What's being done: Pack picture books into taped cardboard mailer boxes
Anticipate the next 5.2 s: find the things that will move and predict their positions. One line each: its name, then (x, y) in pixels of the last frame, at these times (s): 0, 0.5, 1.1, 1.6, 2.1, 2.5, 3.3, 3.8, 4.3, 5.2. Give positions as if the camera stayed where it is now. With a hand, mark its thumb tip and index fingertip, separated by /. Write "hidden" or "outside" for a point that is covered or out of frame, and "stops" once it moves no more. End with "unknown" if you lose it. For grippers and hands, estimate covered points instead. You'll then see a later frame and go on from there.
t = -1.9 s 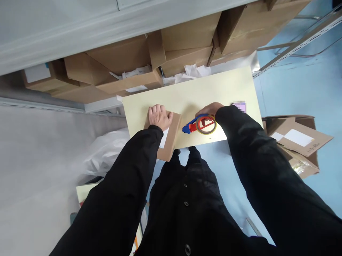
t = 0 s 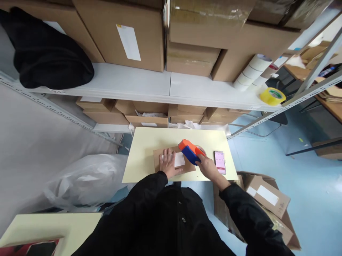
taped cardboard mailer box: (174, 160) (174, 160) (172, 161) (171, 161) (171, 162) (174, 160) (177, 159) (177, 158) (178, 156) (192, 158)
orange and blue tape dispenser: (191, 152) (219, 116) (229, 87) stops
left hand: (181, 169)/(174, 152) (178, 176)/(176, 153) (178, 174)/(176, 152) (177, 166)/(173, 151) (165, 176)/(157, 158) (161, 175)/(160, 163) (163, 163)/(160, 157) (164, 174)/(158, 156) (161, 169)/(160, 160) (175, 166)/(175, 163)
right hand: (198, 161)/(195, 157) (221, 128)/(220, 120) (225, 93)/(225, 89) (203, 144)/(203, 131) (188, 179)/(193, 157) (188, 174)/(190, 158) (192, 160)/(191, 155) (193, 163)/(195, 155) (191, 170)/(193, 160) (214, 178)/(215, 171)

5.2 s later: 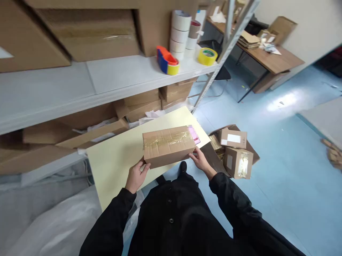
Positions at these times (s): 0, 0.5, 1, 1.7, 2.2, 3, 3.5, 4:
taped cardboard mailer box: (168, 145) (226, 147) (247, 134) (234, 141) stops
left hand: (149, 165)/(148, 162) (223, 148)/(218, 135) (249, 137)/(241, 129) (182, 161)/(177, 160) (151, 181)/(147, 179) (147, 223)/(140, 222) outside unknown
right hand: (189, 154)/(188, 147) (247, 158)/(245, 155) (267, 144)/(275, 142) (198, 143)/(196, 138) (187, 141)/(185, 137) (150, 174)/(147, 176) (123, 244)/(122, 247) outside

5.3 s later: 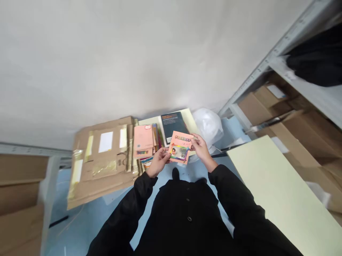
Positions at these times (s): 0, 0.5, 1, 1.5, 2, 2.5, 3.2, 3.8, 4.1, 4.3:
small pink picture book: (180, 147) (243, 175) (278, 188) (278, 169) (295, 171) (317, 193) (327, 204) (329, 207) (333, 209) (337, 212)
left hand: (173, 154)/(170, 152) (232, 175)/(227, 174) (269, 186)/(260, 183) (273, 168)/(265, 166) (291, 167)/(278, 167) (305, 183)/(296, 185) (312, 194)/(297, 191) (313, 199)/(298, 195) (314, 201)/(300, 197) (314, 205)/(303, 203)
right hand: (190, 140)/(190, 136) (264, 177)/(257, 174) (302, 194)/(292, 190) (294, 171)/(289, 170) (317, 177)/(305, 177) (333, 196)/(328, 190) outside/(338, 207) outside outside outside/(341, 199)

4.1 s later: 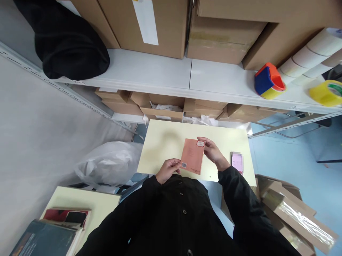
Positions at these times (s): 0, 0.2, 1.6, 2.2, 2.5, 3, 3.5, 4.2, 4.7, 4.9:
orange and blue tape dispenser: (269, 81) (269, 81) (269, 81) (269, 81) (269, 81) (269, 81) (269, 81) (266, 83) (226, 146) (217, 159)
small pink picture book: (192, 156) (193, 157) (165, 142) (155, 130) stops
left hand: (182, 165)/(182, 164) (185, 168)/(185, 166) (155, 152)/(157, 151) (149, 136)/(149, 137) (150, 136)/(150, 135) (151, 137)/(149, 136) (163, 143)/(163, 141) (174, 169)/(170, 162) (190, 170)/(186, 162) (196, 172)/(192, 163)
right hand: (200, 146)/(197, 139) (196, 151)/(192, 139) (172, 132)/(173, 129) (162, 125)/(163, 124) (161, 127)/(164, 122) (161, 132)/(165, 125) (179, 130)/(176, 126) (270, 92)/(265, 89) (232, 160)/(226, 154) (220, 171)/(215, 166)

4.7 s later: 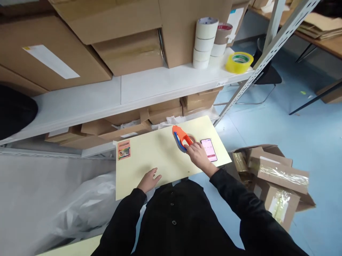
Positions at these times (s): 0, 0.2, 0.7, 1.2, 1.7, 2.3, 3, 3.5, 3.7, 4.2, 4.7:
orange and blue tape dispenser: (183, 139) (186, 153) stops
white foam wrapping sheet: hidden hidden hidden hidden hidden hidden hidden hidden (92, 207) (73, 218) (36, 240)
left hand: (161, 175)/(158, 168) (167, 175)/(165, 167) (174, 176)/(172, 168) (167, 180)/(164, 174) (149, 206)/(146, 200) outside outside (92, 206)/(91, 205) (93, 205)/(91, 205) (74, 218)/(85, 213) (60, 235)/(82, 221)
right hand: (189, 150)/(184, 146) (191, 163)/(186, 160) (192, 166)/(188, 160) (190, 168)/(186, 161) (173, 176)/(171, 177) (144, 216)/(145, 215) (102, 232)/(103, 229) (101, 201)/(98, 203) (100, 202)/(97, 206) (81, 214)/(79, 217) (47, 233)/(44, 228)

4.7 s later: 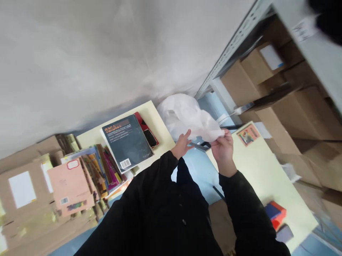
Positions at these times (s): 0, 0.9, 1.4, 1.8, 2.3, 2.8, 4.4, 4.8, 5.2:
small pink picture book: (248, 134) (248, 134) (248, 134) (248, 134) (248, 134) (248, 134) (248, 135) (250, 140) (256, 173)
white foam wrapping sheet: (201, 126) (259, 200) (256, 196) (243, 182) (234, 168) (234, 171) (223, 170) stops
left hand: (189, 130)/(188, 131) (254, 194)/(247, 184) (264, 198)/(254, 190) (250, 175)/(245, 171) (233, 156)/(232, 145) (229, 173)/(239, 167) unknown
right hand: (215, 138)/(219, 134) outside/(295, 255) (301, 255)/(287, 242) (281, 220)/(269, 216) (255, 200)/(257, 195) (244, 194)/(240, 192) (248, 149)/(248, 144) (255, 149)/(251, 145) (258, 186)/(253, 179)

